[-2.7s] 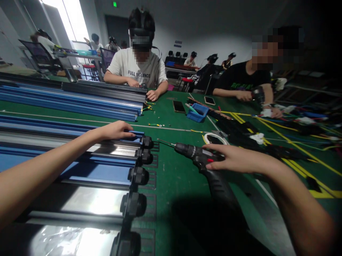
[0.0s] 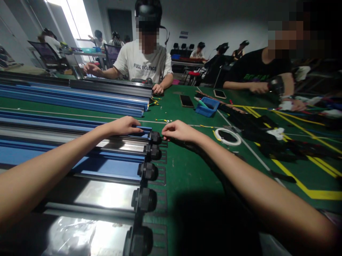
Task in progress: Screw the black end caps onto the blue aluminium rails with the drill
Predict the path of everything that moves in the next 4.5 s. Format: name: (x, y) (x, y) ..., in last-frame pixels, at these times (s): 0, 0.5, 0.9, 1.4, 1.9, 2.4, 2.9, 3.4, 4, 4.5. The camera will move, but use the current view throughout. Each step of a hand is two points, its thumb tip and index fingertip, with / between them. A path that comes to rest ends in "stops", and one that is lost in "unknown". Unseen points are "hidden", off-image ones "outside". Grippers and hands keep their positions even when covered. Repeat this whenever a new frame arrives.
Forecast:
left hand: (143, 131)/(136, 133) (143, 131)/(137, 133) (143, 131)/(137, 133) (143, 131)/(136, 133) (143, 131)/(137, 133) (143, 131)/(138, 133) (144, 131)/(138, 133) (143, 131)/(138, 133) (146, 124)/(140, 128) (146, 161)/(155, 157)

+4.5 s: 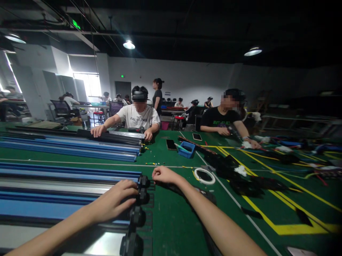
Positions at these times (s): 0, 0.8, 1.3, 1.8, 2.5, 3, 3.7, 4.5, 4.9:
left hand: (134, 203)/(141, 200) (125, 206)/(140, 197) (122, 205)/(138, 206) (123, 206)/(138, 205) (122, 206)/(137, 204) (122, 207)/(138, 203) (121, 208)/(138, 199) (121, 206)/(133, 200) (122, 206)/(133, 200)

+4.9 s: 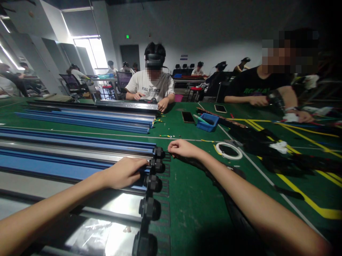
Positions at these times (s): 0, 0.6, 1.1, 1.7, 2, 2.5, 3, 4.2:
black cordless drill: (205, 171) (205, 171) (205, 171) (205, 171) (205, 171) (205, 171) (205, 171) (218, 178)
right hand: (170, 152)/(170, 154) (171, 157)/(170, 159) (170, 160)/(168, 162) (168, 160)/(168, 163) (168, 160)/(168, 163) (168, 160)/(169, 163) (173, 138)/(171, 140) (216, 184)/(217, 164)

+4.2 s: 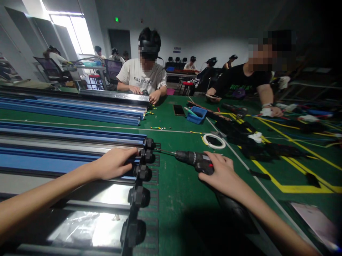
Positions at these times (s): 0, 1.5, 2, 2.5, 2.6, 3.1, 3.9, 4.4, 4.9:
black cordless drill: (204, 164) (196, 159) (195, 158) (196, 158) (195, 157) (184, 160) stops
left hand: (130, 164)/(136, 160) (131, 164)/(137, 159) (132, 144)/(132, 144) (142, 143)/(135, 149) stops
right hand: (201, 171)/(204, 153) (192, 166)/(192, 149) (192, 165)/(192, 148) (186, 164)/(193, 145) (183, 157)/(188, 141) (151, 138)/(150, 138) (150, 143)/(150, 143) (149, 143)/(151, 144) (149, 142)/(155, 144)

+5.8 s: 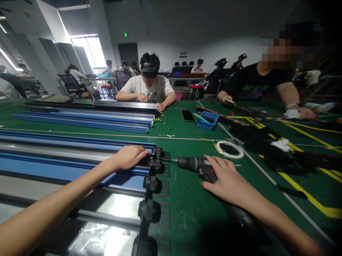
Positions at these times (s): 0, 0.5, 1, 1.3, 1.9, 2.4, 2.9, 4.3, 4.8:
left hand: (149, 152)/(141, 158) (149, 152)/(142, 158) (149, 152)/(142, 158) (149, 152)/(142, 158) (151, 155)/(158, 149) (156, 149)/(157, 144) (161, 147)/(157, 141) (159, 152)/(157, 147) (159, 152)/(158, 147)

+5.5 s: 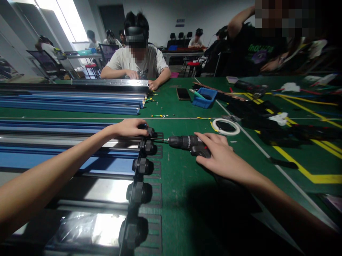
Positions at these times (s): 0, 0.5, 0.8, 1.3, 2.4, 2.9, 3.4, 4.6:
left hand: (150, 133)/(150, 128) (142, 129)/(142, 128) (139, 128)/(135, 131) stops

